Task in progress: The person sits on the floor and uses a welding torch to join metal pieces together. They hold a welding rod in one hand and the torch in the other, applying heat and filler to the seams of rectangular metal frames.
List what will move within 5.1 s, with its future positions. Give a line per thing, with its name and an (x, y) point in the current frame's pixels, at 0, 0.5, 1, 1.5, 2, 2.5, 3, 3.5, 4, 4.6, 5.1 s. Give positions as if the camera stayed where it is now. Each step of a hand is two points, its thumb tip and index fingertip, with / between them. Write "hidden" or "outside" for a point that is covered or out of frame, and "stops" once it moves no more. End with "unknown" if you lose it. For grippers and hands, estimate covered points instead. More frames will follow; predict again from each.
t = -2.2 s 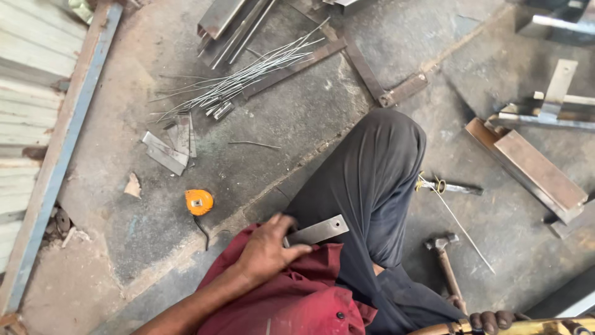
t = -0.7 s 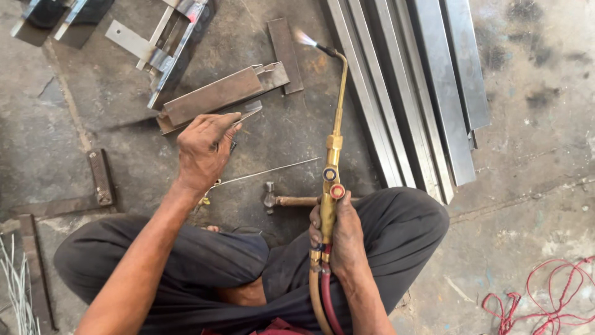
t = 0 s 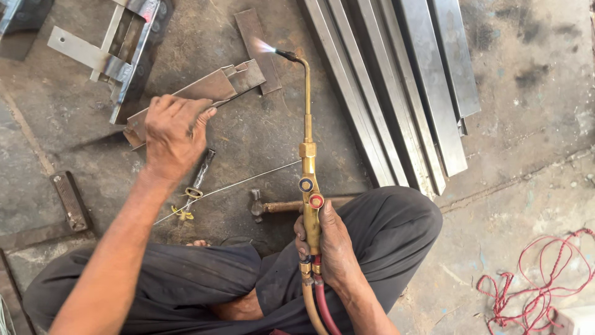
brass welding torch: (308, 160) (285, 173) (271, 172) (268, 173) (265, 174) (266, 174) (262, 175) stops
left hand: (213, 110)/(208, 103) (216, 110)/(210, 104) (213, 112)/(208, 107) (211, 111)/(205, 107) (210, 110)/(204, 108) (208, 112)/(202, 108) (208, 112)/(202, 110) stops
right hand: (333, 201)/(301, 212) (311, 202)/(290, 226) (294, 201)/(277, 224) (288, 204)/(269, 222) (284, 204)/(264, 216) (285, 205)/(265, 222) (282, 204)/(260, 216) (282, 206)/(259, 218) stops

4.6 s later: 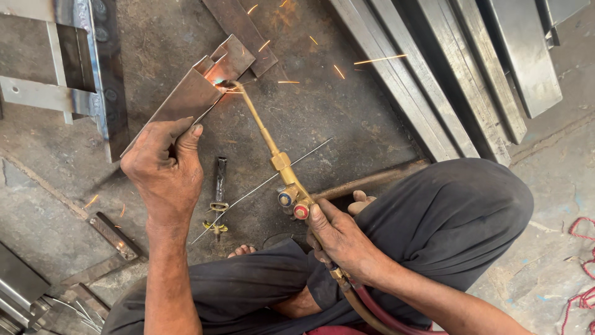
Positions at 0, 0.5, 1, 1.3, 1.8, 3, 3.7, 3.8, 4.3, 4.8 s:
brass welding torch: (284, 169) (284, 170) (284, 169) (311, 155) (437, 131) (339, 165) (314, 157) (311, 160) (295, 160) (289, 158)
flat steel strip with hole: (205, 113) (205, 113) (207, 110) (208, 112) (189, 128) stops
thin filler rod: (259, 186) (259, 186) (259, 186) (259, 186) (259, 186) (136, 124) (201, 130) (236, 200) (194, 191) (227, 203)
left hand: (199, 123)/(189, 124) (202, 124)/(190, 124) (202, 123)/(191, 126) (202, 125)/(193, 120) (255, 185)/(249, 178) (73, 120)/(73, 74) (222, 94)/(219, 80) (231, 104)/(231, 94) (230, 110)/(230, 102) (223, 152)/(228, 145)
right hand: (315, 205)/(295, 214) (313, 207)/(296, 218) (315, 206)/(295, 211) (341, 202)/(320, 214) (460, 205)/(398, 200) (375, 205)/(347, 217) (353, 194)/(332, 210) (347, 193)/(329, 213) (326, 190)/(322, 210) (321, 189)/(321, 209)

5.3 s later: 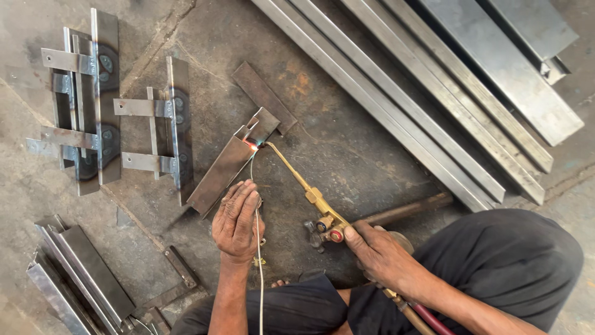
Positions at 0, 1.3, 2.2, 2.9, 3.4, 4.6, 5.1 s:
brass welding torch: (319, 202) (316, 205) (315, 206) (312, 207) (310, 207) stops
right hand: (347, 228)/(351, 247) (344, 233)/(344, 244) (344, 234)/(345, 243) (341, 238)/(345, 252) (338, 237)/(347, 256) (336, 238)/(345, 258) (336, 237)/(343, 259)

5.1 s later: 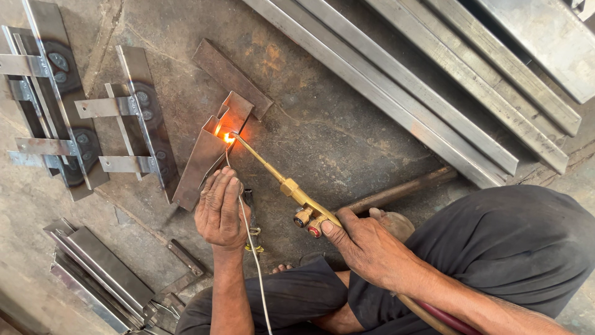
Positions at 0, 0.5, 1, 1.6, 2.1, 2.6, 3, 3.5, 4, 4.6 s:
brass welding torch: (296, 194) (294, 194) (294, 195) (295, 194) (301, 195) (310, 192) (313, 193) (313, 191) (385, 160) (384, 179)
thin filler rod: (249, 234) (249, 234) (246, 236) (195, 232) (115, 238) (105, 251) (103, 252) (100, 257) (211, 258) (216, 252)
left hand: (238, 182)/(238, 179) (238, 183)/(237, 180) (238, 182)/(237, 179) (203, 217)/(195, 211) (96, 273)/(104, 253) (95, 273)/(94, 260) (95, 272)/(90, 263) (92, 275)/(83, 266) (208, 237)/(203, 236) (201, 229)/(202, 223)
right hand: (328, 222)/(340, 242) (327, 225)/(339, 244) (326, 225)/(338, 243) (325, 226)/(333, 240) (331, 225)/(339, 225) (342, 223)/(348, 231) (343, 224)/(355, 235) (341, 223)/(349, 222) (427, 210)/(412, 213) (406, 243)/(447, 210)

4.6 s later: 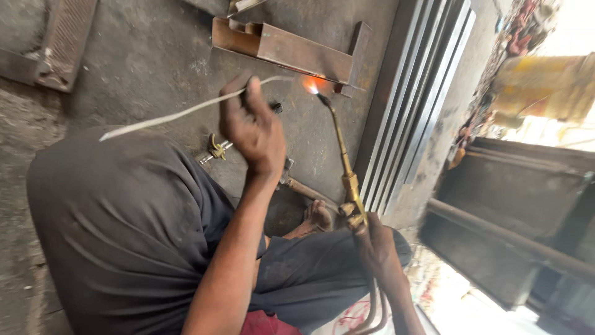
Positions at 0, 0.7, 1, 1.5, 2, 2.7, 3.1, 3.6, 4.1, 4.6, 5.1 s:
brass welding torch: (351, 189) (356, 167) (354, 162) (335, 165) stops
thin filler rod: (197, 107) (232, 101) (230, 93) (251, 100) (249, 96) (255, 100) (257, 100) (259, 99) (265, 101) (262, 99) (268, 104)
left hand: (255, 84)/(253, 79) (276, 68)/(270, 62) (269, 61)/(264, 55) (277, 63)/(270, 56) (277, 65)/(272, 60) (280, 65)/(274, 60) (283, 67)/(276, 60) (285, 63)/(278, 55) (287, 64)/(279, 54) (287, 62)/(278, 53) (290, 64)/(282, 55)
right hand: (355, 224)/(353, 223) (360, 200)/(362, 202) (359, 195)/(359, 198) (335, 201)/(326, 207) stops

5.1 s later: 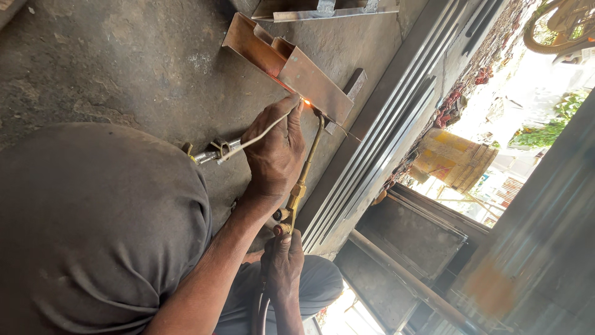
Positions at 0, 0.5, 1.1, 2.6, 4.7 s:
thin filler rod: (264, 133) (265, 152) (270, 153) (267, 142) outside
left hand: (301, 101)/(297, 90) (301, 110)/(295, 104) (303, 110)/(298, 103) (303, 109)/(298, 100) outside

